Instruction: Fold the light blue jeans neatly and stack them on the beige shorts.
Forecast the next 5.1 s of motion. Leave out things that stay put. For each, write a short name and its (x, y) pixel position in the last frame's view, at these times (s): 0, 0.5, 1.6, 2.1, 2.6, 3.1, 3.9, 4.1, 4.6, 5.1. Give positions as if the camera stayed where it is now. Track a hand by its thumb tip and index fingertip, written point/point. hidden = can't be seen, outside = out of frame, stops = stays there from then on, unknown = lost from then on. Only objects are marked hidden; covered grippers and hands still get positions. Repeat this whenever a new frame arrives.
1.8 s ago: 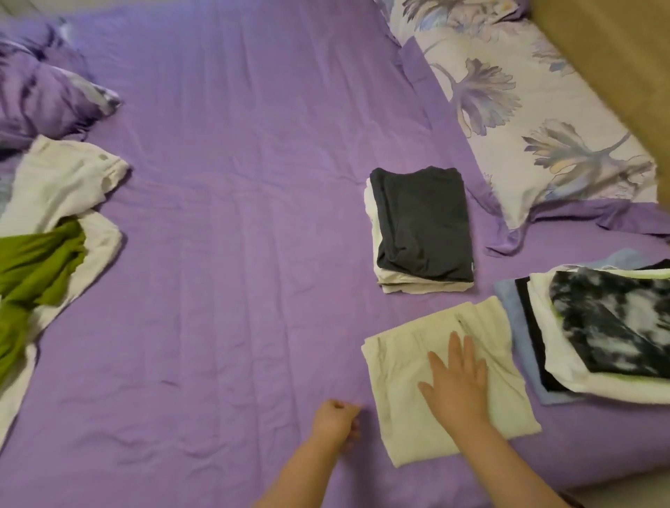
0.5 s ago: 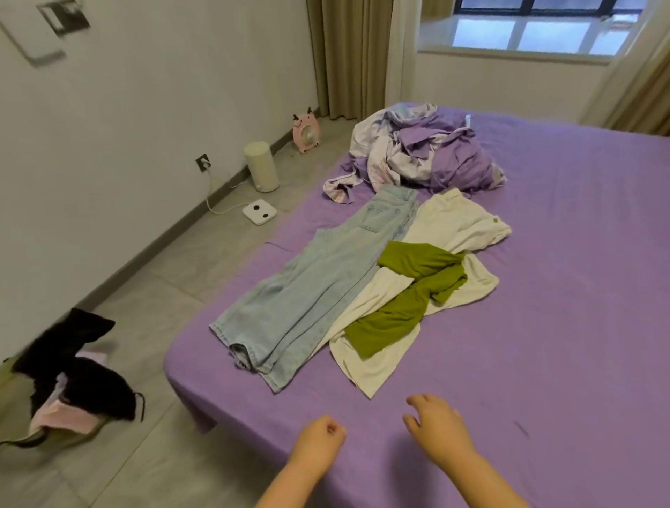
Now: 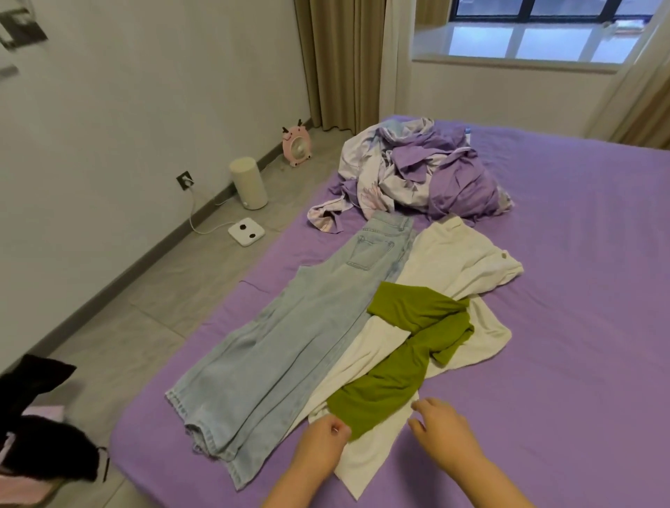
light blue jeans: (297, 333) (297, 333) (320, 356) (336, 350) (336, 289) (536, 458) hidden hidden hidden outside
left hand: (347, 428)/(348, 435) (344, 331)/(345, 334) (359, 348)/(364, 334) (334, 242)/(330, 254) (287, 237)/(319, 99) unknown
right hand: (409, 410)/(411, 402) (369, 328)/(368, 321) (373, 301)/(391, 270) (344, 320)/(320, 251) outside unknown

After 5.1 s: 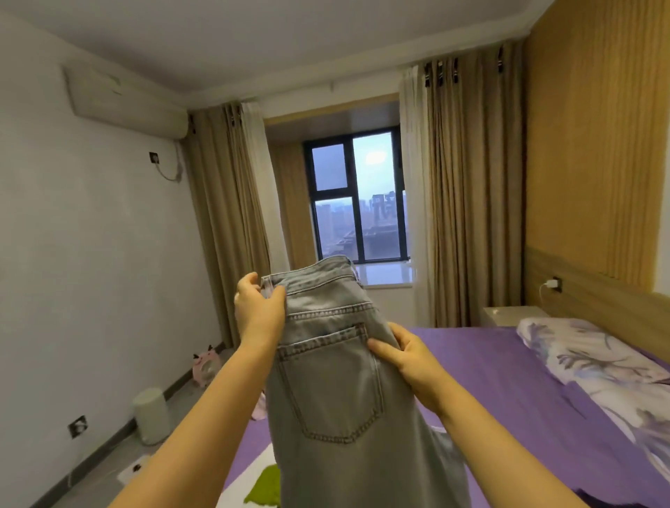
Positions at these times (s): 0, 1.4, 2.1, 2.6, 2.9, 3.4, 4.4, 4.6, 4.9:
light blue jeans: (351, 403) (311, 463) outside outside outside outside outside outside outside
left hand: (279, 283)/(263, 275) (334, 319)/(295, 339) (293, 359)/(257, 392) outside outside outside outside outside outside
right hand: (368, 339)/(363, 326) (376, 434)/(377, 414) (392, 444)/(402, 452) outside outside outside outside outside outside

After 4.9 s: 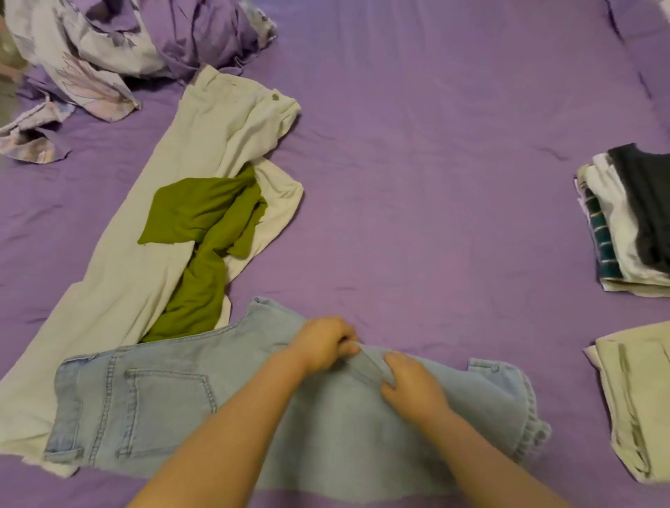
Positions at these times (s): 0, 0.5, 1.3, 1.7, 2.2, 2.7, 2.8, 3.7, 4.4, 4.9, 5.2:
light blue jeans: (304, 408) (325, 381) (385, 369) (376, 370) (339, 358) (319, 383) (322, 386) (329, 381) (329, 381) (329, 381) (305, 384)
left hand: (357, 343)/(354, 341) (362, 286)/(354, 292) (520, 305)/(508, 301) (512, 274)/(503, 278) (496, 310)/(486, 282) (461, 433)/(462, 389) (467, 449)/(465, 404) (454, 466)/(443, 439) (290, 467)/(292, 449) (122, 445)/(124, 425) (102, 430)/(74, 412)
right hand: (380, 377)/(381, 367) (488, 310)/(482, 299) (504, 345)/(516, 323) (523, 388)/(520, 368) (534, 406)/(543, 414) (539, 424)/(569, 446) (534, 431)/(562, 455) (555, 465)/(568, 435) (356, 474)/(351, 439) (222, 457)/(220, 428) (196, 486)/(204, 433)

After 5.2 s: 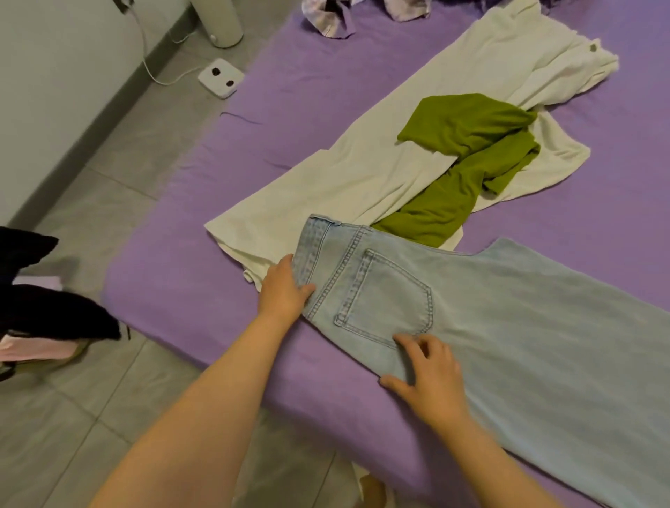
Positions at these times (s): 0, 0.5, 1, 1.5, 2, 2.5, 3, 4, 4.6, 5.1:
light blue jeans: (502, 351) (490, 340) (529, 346) (642, 405) (646, 413) (646, 413) (666, 426) (662, 435) (648, 433) outside
left hand: (314, 284)/(293, 257) (315, 259)/(294, 262) (375, 234)/(378, 236) (520, 364)/(531, 348) (522, 352)/(512, 311) (491, 342)/(449, 290) (527, 317)/(526, 322) outside outside/(618, 374) outside
right hand: (381, 379)/(394, 338) (373, 352)/(371, 352) (418, 286)/(415, 273) (561, 373)/(571, 352) (574, 384)/(631, 350) (550, 367)/(564, 342) (554, 365)/(569, 339) outside outside outside

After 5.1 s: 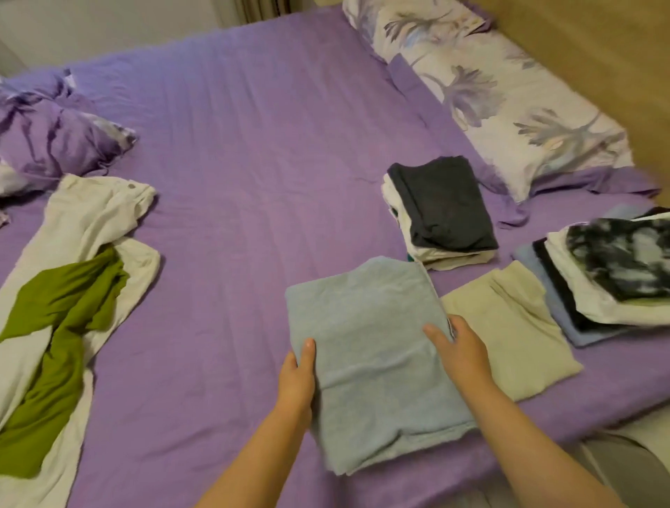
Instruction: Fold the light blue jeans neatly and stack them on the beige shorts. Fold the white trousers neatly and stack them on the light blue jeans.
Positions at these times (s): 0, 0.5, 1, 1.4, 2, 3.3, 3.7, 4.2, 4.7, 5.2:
light blue jeans: (379, 361) (487, 349) (484, 337) (484, 337) (484, 337) hidden hidden hidden hidden hidden
white trousers: (52, 246) (52, 246) (52, 246) (52, 246) (52, 246) (52, 246) (52, 246) outside outside outside
olive green shirt: (58, 335) (58, 335) (58, 335) (58, 335) (58, 335) (58, 335) (67, 326) (17, 349) outside outside
left hand: (310, 340)/(312, 343) (442, 364)/(446, 343) (432, 377)/(433, 373) (340, 412)/(337, 408) outside outside (40, 352)/(17, 335) outside outside outside
right hand: (426, 324)/(434, 325) (573, 320)/(580, 311) (463, 358)/(468, 335) (374, 378)/(374, 352) (170, 469)/(182, 444) (21, 327)/(43, 314) (41, 307)/(38, 272) (50, 319)/(54, 329) (5, 336)/(51, 301) (2, 503)/(6, 454)

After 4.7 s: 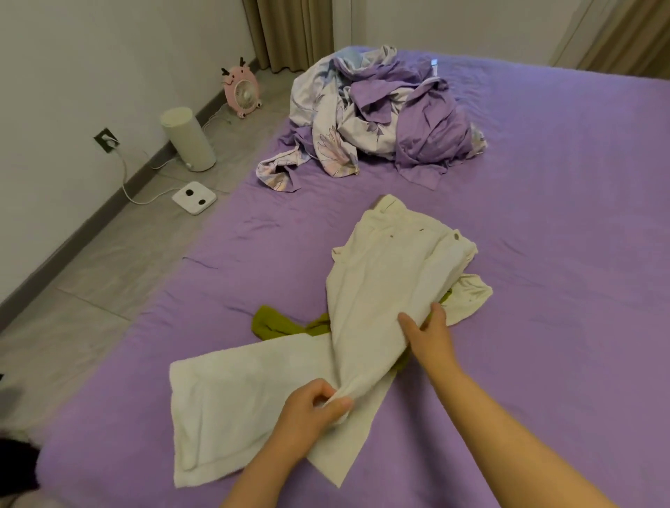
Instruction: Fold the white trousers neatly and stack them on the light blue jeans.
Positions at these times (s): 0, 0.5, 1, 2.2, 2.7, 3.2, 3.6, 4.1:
white trousers: (351, 340) (332, 396) (345, 383) (404, 375) (456, 363) hidden hidden hidden
left hand: (351, 397)/(338, 407) (330, 414)/(330, 429) (371, 332)/(363, 308) (364, 228)/(342, 211) unknown
right hand: (401, 315)/(430, 299) (350, 470)/(355, 418) (411, 367)/(423, 358) (494, 280)/(493, 279) unknown

